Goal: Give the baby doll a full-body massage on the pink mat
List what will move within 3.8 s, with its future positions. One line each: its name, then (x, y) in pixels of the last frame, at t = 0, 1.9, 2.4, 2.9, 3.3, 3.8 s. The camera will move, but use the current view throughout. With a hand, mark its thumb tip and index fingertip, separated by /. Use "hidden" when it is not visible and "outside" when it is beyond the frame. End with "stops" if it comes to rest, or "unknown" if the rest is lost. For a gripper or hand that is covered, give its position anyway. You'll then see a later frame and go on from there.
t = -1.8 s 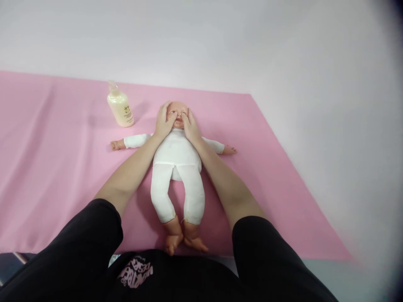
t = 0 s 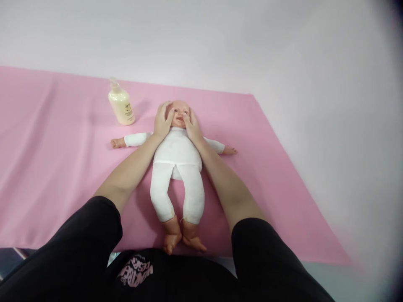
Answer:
left hand: (172, 110)/(172, 103) (171, 110)/(171, 102) (178, 115)/(172, 102) (170, 110)/(171, 101) (164, 107)/(168, 104) (178, 115)/(173, 101)
right hand: (183, 112)/(184, 105) (186, 111)/(183, 106) (182, 112)/(183, 107) (192, 109)/(184, 108) (190, 109)/(184, 108) (183, 112)/(183, 107)

